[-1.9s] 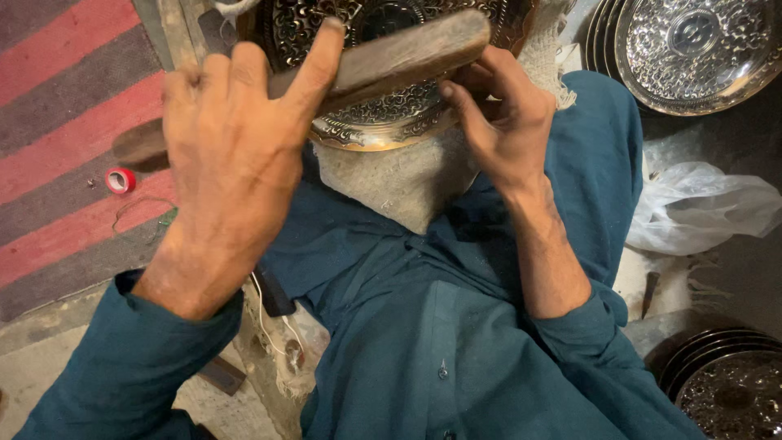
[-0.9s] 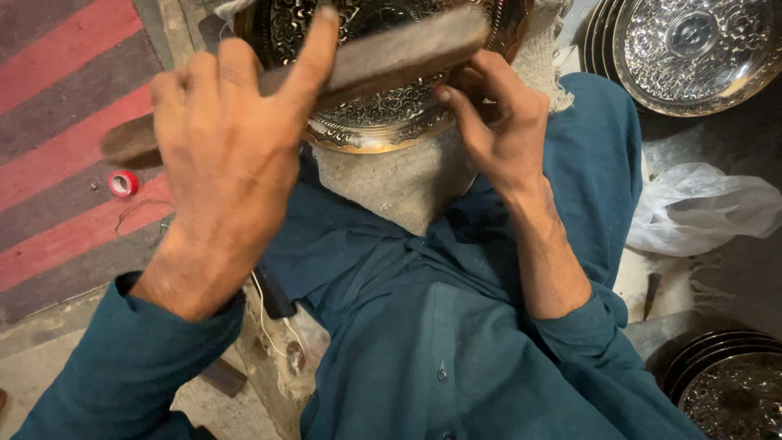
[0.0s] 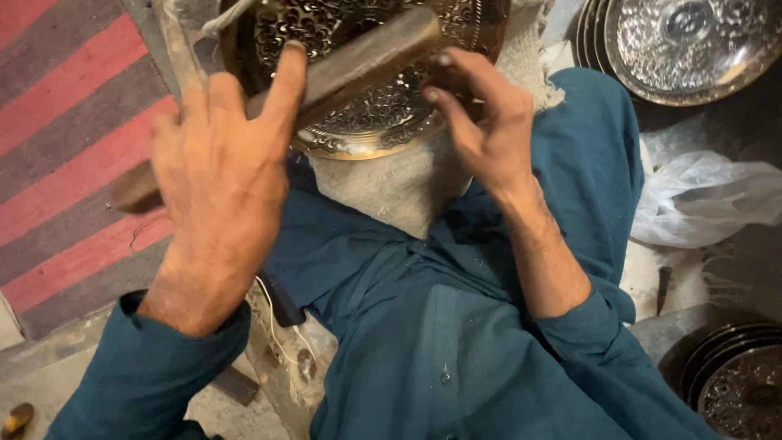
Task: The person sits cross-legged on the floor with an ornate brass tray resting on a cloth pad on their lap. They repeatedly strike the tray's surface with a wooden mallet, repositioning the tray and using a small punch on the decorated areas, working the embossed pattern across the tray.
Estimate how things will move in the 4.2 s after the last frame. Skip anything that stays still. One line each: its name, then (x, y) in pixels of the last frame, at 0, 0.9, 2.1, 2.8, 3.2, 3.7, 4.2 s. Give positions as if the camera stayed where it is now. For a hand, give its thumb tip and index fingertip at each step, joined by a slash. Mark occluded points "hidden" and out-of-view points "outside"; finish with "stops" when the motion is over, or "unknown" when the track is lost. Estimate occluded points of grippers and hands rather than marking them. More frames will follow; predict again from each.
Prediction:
wooden mallet stick: (281, 110) (312, 99) (313, 92) (315, 97) (295, 116) (307, 103) (316, 96)
small metal punch with red tape: (436, 77) (446, 72) (439, 77) (440, 74) (454, 67) (446, 69) (442, 68)
left hand: (257, 119)/(291, 33) (284, 136)/(306, 51) (269, 130)/(305, 56) (274, 143)/(303, 57) (271, 155)/(290, 59) (291, 145)/(285, 56) (286, 137)/(306, 55)
right hand: (435, 91)/(443, 56) (438, 86)/(451, 51) (440, 92)/(442, 47) (436, 86)/(439, 49) (447, 75)/(451, 35) (441, 81)/(449, 37) (437, 83)/(445, 40)

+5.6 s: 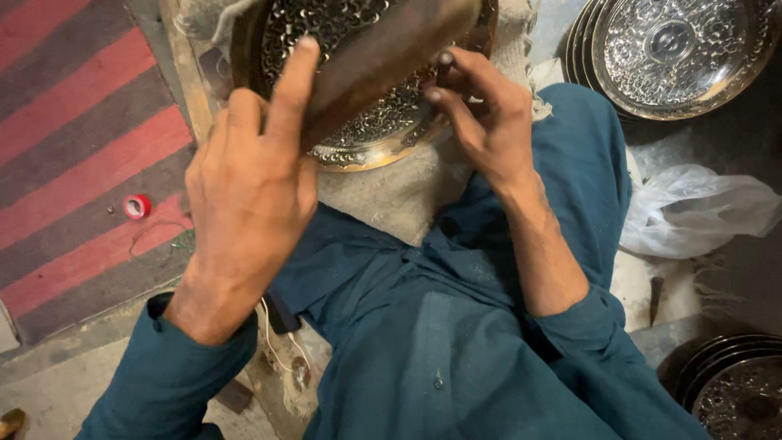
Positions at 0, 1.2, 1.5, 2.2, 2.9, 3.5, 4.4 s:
wooden mallet stick: (324, 104) (325, 106) (329, 112) (319, 126) (322, 101) (332, 109) (346, 279)
small metal punch with red tape: (440, 78) (444, 74) (445, 72) (442, 81) (440, 75) (442, 71) (566, 34)
left hand: (290, 149)/(306, 60) (310, 161)/(306, 72) (296, 145)/(323, 74) (285, 147)/(312, 76) (275, 140)/(308, 68) (299, 151)/(313, 67) (343, 301)/(360, 245)
right hand: (438, 90)/(446, 50) (441, 85)/(446, 46) (437, 84)/(445, 45) (435, 88)/(439, 50) (438, 86)/(436, 47) (437, 84)/(440, 47) (555, 39)/(570, 13)

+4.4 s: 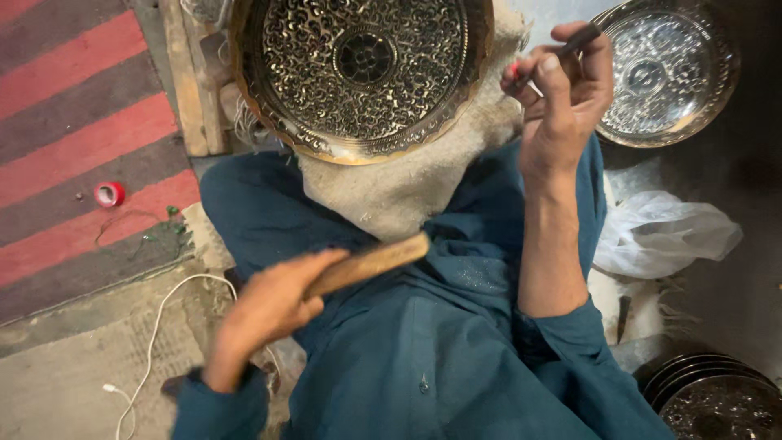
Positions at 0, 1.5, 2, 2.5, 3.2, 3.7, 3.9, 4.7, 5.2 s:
wooden mallet stick: (328, 279) (344, 285) (349, 286) (295, 234) (278, 81) (305, 75) (309, 73) (309, 71) (256, 91)
small metal punch with red tape: (556, 55) (588, 143) (457, 119) (426, 111) (420, 108) (415, 110) stops
left hand: (322, 301)/(344, 245) (356, 281)/(346, 269) (363, 296)/(351, 267) (319, 232)/(303, 220) (275, 107)/(313, 12) (260, 90)/(317, 18) (264, 87)/(322, 11) (269, 102)/(318, 17) (254, 93)/(315, 19)
right hand: (546, 58)/(560, 36) (578, 149)/(578, 139) (444, 122)/(460, 88) (417, 120)/(423, 91) (412, 120)/(430, 82) (408, 121)/(423, 90) (408, 121)/(421, 93) (406, 121)/(420, 100) (407, 121)/(415, 87)

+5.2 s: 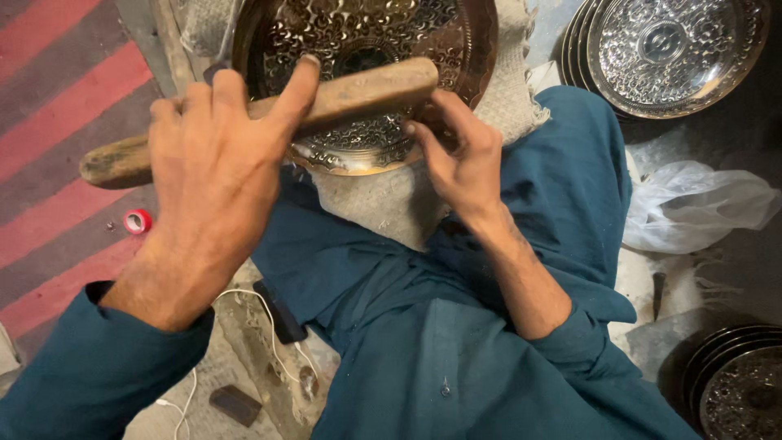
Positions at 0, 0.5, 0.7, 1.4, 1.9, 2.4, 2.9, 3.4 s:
wooden mallet stick: (263, 122) (266, 118) (291, 107) (307, 101) (313, 102) (274, 123) (299, 93) (290, 98)
left hand: (261, 122)/(312, 44) (265, 124)/(307, 44) (268, 150)/(288, 57) (300, 153)/(303, 41) (271, 138)/(318, 57) (273, 130)/(315, 48) (260, 124)/(308, 49) (268, 129)/(308, 42)
right hand: (414, 125)/(419, 90) (416, 122)/(423, 87) (422, 115)/(434, 79) (418, 121)/(431, 84) (415, 120)/(423, 85) (411, 119)/(419, 84) (409, 118)/(418, 75) (413, 110)/(423, 70)

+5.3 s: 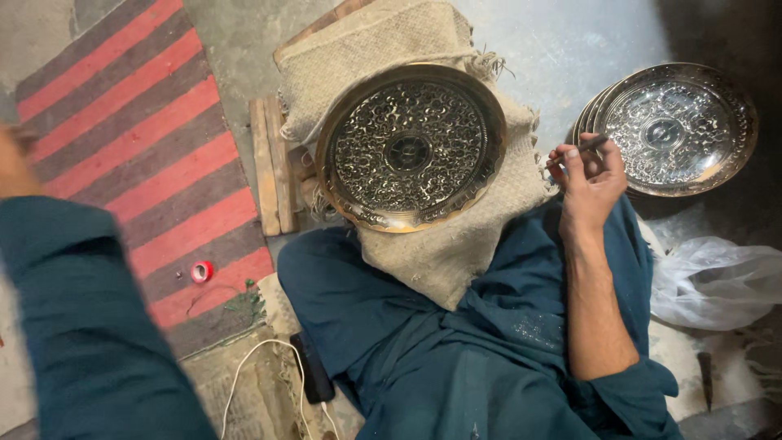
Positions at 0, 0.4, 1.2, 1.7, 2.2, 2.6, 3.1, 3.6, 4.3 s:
wooden mallet stick: (15, 137) (90, 170) (186, 213) (199, 226) (202, 233) outside (209, 224) (284, 246) (359, 197)
small metal punch with red tape: (578, 149) (578, 149) (575, 150) (572, 151) (570, 152) (575, 151) (513, 179) (462, 174) (456, 172)
left hand: (45, 63)/(28, 60) (158, 161)/(148, 166) (202, 198)/(200, 201) (227, 213)/(204, 217) (217, 217)/(214, 220) outside/(7, 42) (268, 220)/(256, 216) (333, 269)/(299, 245) (347, 227)/(362, 161)
right hand: (567, 122)/(584, 106) (566, 124)/(583, 109) (565, 132)/(579, 119) (559, 126)/(575, 108) (559, 127)/(574, 108) (568, 125)/(586, 110) (509, 183)/(518, 155) (457, 186)/(462, 160) (446, 176)/(453, 147)

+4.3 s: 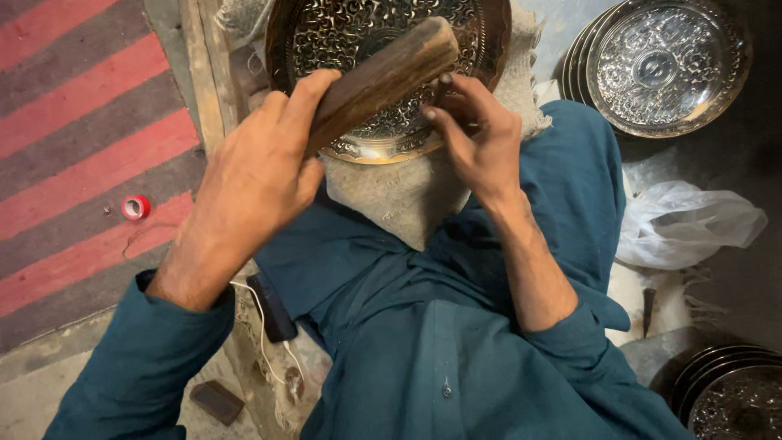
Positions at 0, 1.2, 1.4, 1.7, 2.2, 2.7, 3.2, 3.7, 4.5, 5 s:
wooden mallet stick: (324, 120) (338, 88) (336, 87) (299, 103) (335, 88) (342, 85) (338, 103) (334, 84) (310, 109) (341, 83)
left hand: (310, 157)/(328, 70) (297, 121)/(344, 33) (299, 119)/(344, 35) (301, 113)/(347, 34) (295, 111)/(347, 34) (306, 118)/(349, 30) (302, 138)/(338, 46) (308, 134)/(334, 37) (291, 112)/(345, 43) (296, 117)/(339, 38)
right hand: (427, 102)/(438, 64) (429, 115)/(440, 80) (428, 115)/(436, 79) (428, 115)/(437, 80) (429, 117)/(435, 87) (430, 112)/(440, 87) (439, 110)/(447, 77) (437, 115)/(445, 78) (434, 116)/(442, 82) (436, 117)/(446, 85)

